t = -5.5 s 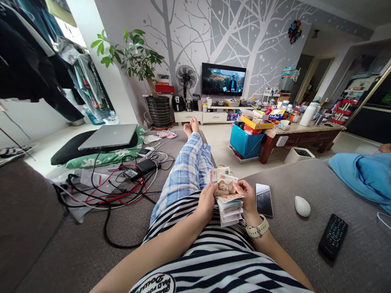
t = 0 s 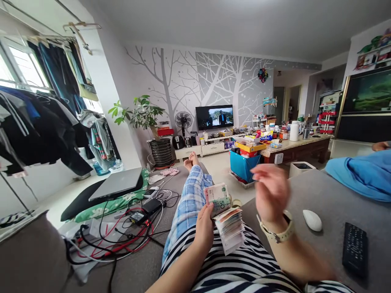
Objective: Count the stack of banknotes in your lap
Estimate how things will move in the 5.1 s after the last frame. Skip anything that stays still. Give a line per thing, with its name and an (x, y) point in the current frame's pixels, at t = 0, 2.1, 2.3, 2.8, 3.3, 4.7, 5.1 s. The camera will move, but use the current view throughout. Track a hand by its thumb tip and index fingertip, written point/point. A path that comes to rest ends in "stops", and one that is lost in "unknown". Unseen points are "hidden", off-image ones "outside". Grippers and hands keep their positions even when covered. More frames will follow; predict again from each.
left hand: (214, 203)/(217, 200) (219, 202)/(223, 205) (220, 202)/(222, 202) (224, 204)/(224, 203) (221, 203)/(223, 207) (222, 206)/(223, 207) (224, 205)/(224, 207)

